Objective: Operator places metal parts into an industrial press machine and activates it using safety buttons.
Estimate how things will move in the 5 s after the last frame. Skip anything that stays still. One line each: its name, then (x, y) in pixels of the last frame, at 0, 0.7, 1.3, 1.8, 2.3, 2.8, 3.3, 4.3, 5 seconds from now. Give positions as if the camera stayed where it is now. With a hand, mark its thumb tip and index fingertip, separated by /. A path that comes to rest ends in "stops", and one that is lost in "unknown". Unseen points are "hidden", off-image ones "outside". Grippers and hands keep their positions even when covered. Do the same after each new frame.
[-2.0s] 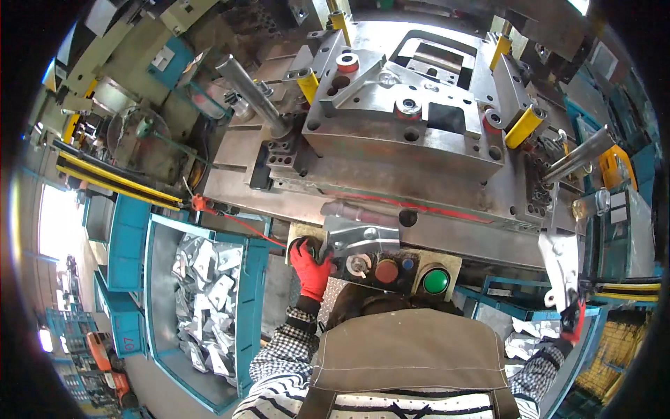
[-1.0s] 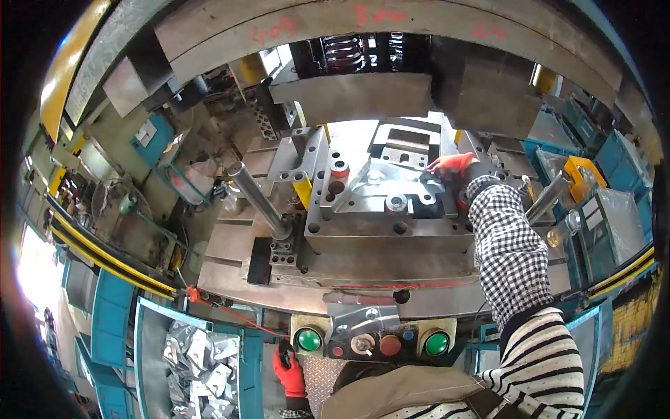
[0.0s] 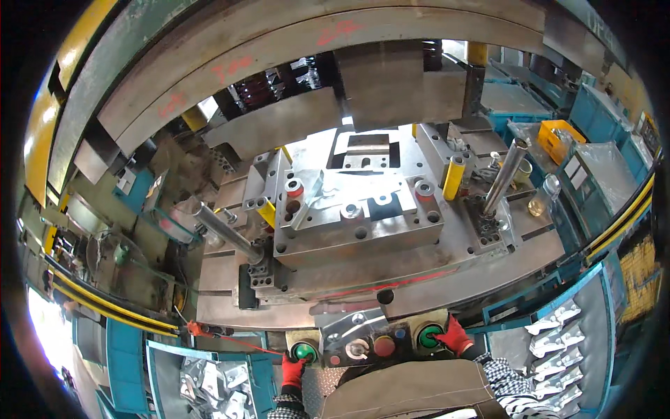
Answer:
stamped sheet metal bracket: (351, 193) (351, 193) (351, 193) (348, 186) (345, 182) (337, 332) (352, 323) stops
stamped sheet metal bracket: (507, 222) (507, 222) (507, 222) (507, 222) (507, 222) (509, 217) (535, 249) (347, 193) (351, 189)
left hand: (304, 354)/(287, 344) (305, 354)/(288, 346) (287, 343)/(281, 337) (314, 180)/(298, 165) (279, 186)/(275, 166) (296, 346)/(291, 331) (325, 348)/(308, 339) (284, 375)/(271, 369) (301, 354)/(282, 343)
right hand: (430, 336)/(444, 311) (428, 336)/(445, 312) (428, 335)/(435, 312) (459, 325)/(466, 314) (512, 249)/(518, 242) (517, 222)/(519, 221) (556, 264)/(557, 256) (379, 173)/(376, 174) (437, 335)/(441, 312)

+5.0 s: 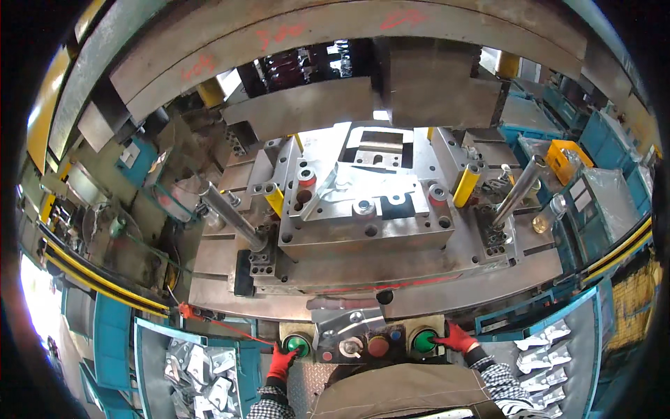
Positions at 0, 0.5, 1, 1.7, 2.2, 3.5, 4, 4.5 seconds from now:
stamped sheet metal bracket: (363, 188) (363, 188) (363, 188) (363, 188) (354, 183) (354, 319) stops
stamped sheet metal bracket: hidden (516, 237) (516, 237) (516, 237) (516, 237) (525, 242) (478, 261) (367, 171)
left hand: (294, 346)/(276, 333) (299, 345)/(281, 333) (299, 343)/(278, 330) (282, 313)/(277, 304) (334, 174)/(319, 156) (324, 337)/(310, 328) (323, 337)/(312, 321) (288, 365)/(272, 357)
right hand: (433, 341)/(438, 318) (427, 341)/(441, 322) (425, 341)/(439, 320) (427, 339)/(433, 319) (468, 336)/(471, 329) (545, 260)/(545, 251) (515, 269)/(511, 253) (408, 163)/(403, 165)

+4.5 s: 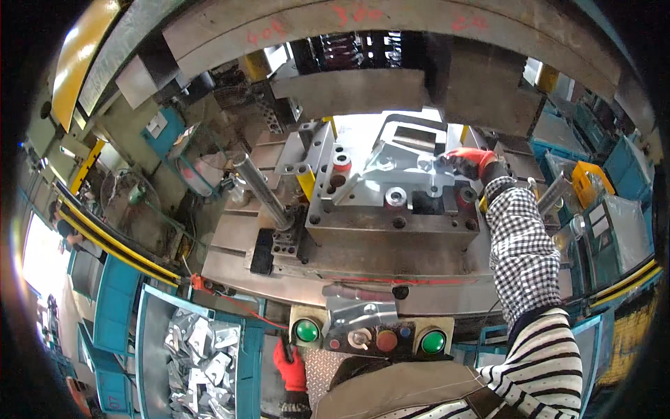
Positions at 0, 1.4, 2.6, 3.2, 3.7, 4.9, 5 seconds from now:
stamped sheet metal bracket: (398, 164) (392, 178) (392, 178) (384, 167) (320, 283) (358, 311) (359, 311)
stamped sheet metal bracket: hidden (532, 249) (532, 249) (532, 249) (531, 240) (435, 189) (428, 179)
left hand: (294, 349)/(279, 339) (305, 329)/(289, 318) (320, 247)/(313, 234) (365, 150)/(356, 137) (278, 281)/(275, 264) (325, 327)/(317, 311) (326, 327)/(316, 311)
right hand: (439, 161)/(433, 162) (433, 342)/(450, 331) (442, 342)/(448, 332) (515, 326)/(518, 323) (529, 261)/(531, 263) (500, 205)/(489, 200) (489, 187)/(478, 185)

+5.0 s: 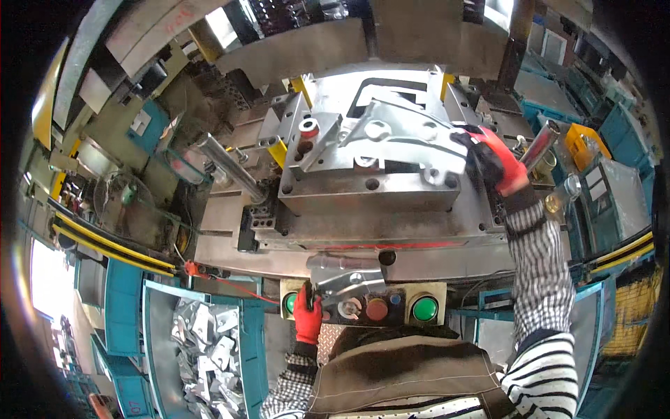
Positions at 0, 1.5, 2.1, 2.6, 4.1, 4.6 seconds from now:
stamped sheet metal bracket: (403, 138) (366, 144) hidden hidden (299, 263) (350, 278)
left hand: (314, 299)/(303, 283) (295, 306)/(279, 295) (294, 304)/(280, 295) (297, 305)/(282, 295) (250, 262)/(246, 247) (321, 296)/(304, 286)
right hand: (469, 142)/(456, 141) (425, 311)/(446, 297) (425, 311)/(446, 296) (426, 311)/(446, 298) (517, 228)/(521, 226) (555, 230)/(551, 225)

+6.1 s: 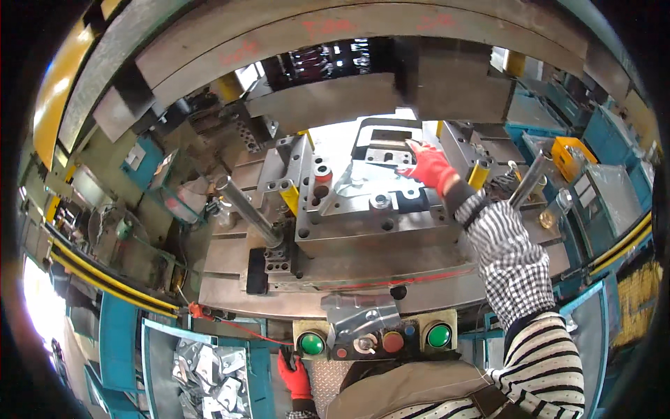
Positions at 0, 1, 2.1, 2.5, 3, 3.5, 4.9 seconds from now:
stamped sheet metal bracket: (375, 181) (375, 181) (375, 181) (374, 174) (372, 165) (347, 325) (367, 319)
stamped sheet metal bracket: hidden (524, 231) (524, 231) (524, 231) (524, 231) (526, 228) (392, 170)
left hand: (296, 356)/(279, 348) (313, 343)/(297, 337) (290, 317)/(282, 305) (352, 169)/(334, 152) (331, 161)/(324, 141) (312, 337)/(310, 321) (318, 353)/(305, 342)
right hand: (404, 178)/(410, 151) (441, 335)/(458, 319) (440, 332)/(450, 317) (459, 328)/(461, 319) (525, 262)/(531, 258) (527, 245)/(529, 244) (435, 149)/(431, 157)

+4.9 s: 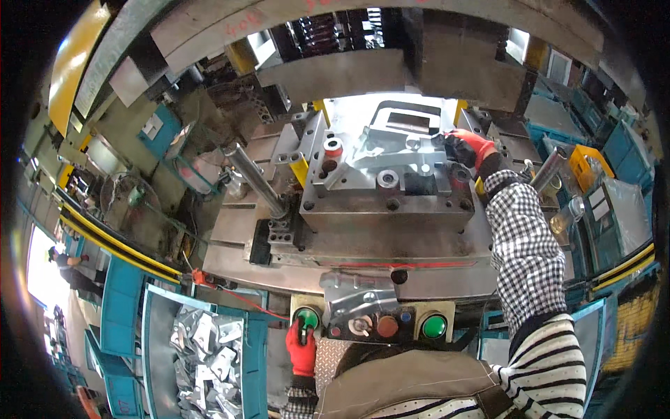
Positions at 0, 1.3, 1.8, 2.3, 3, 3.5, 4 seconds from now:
stamped sheet metal bracket: (398, 153) (388, 164) (388, 164) (388, 164) (388, 164) (387, 146) (318, 285)
left hand: (310, 331)/(298, 318) (305, 321)/(287, 310) (308, 320)/(288, 310) (308, 321)/(289, 311) (340, 160)/(327, 146) (350, 135)/(339, 117) (276, 297)/(273, 281)
right hand: (443, 136)/(439, 145) (433, 328)/(451, 315) (436, 325)/(451, 314) (436, 327)/(447, 313) (453, 320)/(461, 313) (519, 285)/(527, 278) (525, 246)/(528, 245)

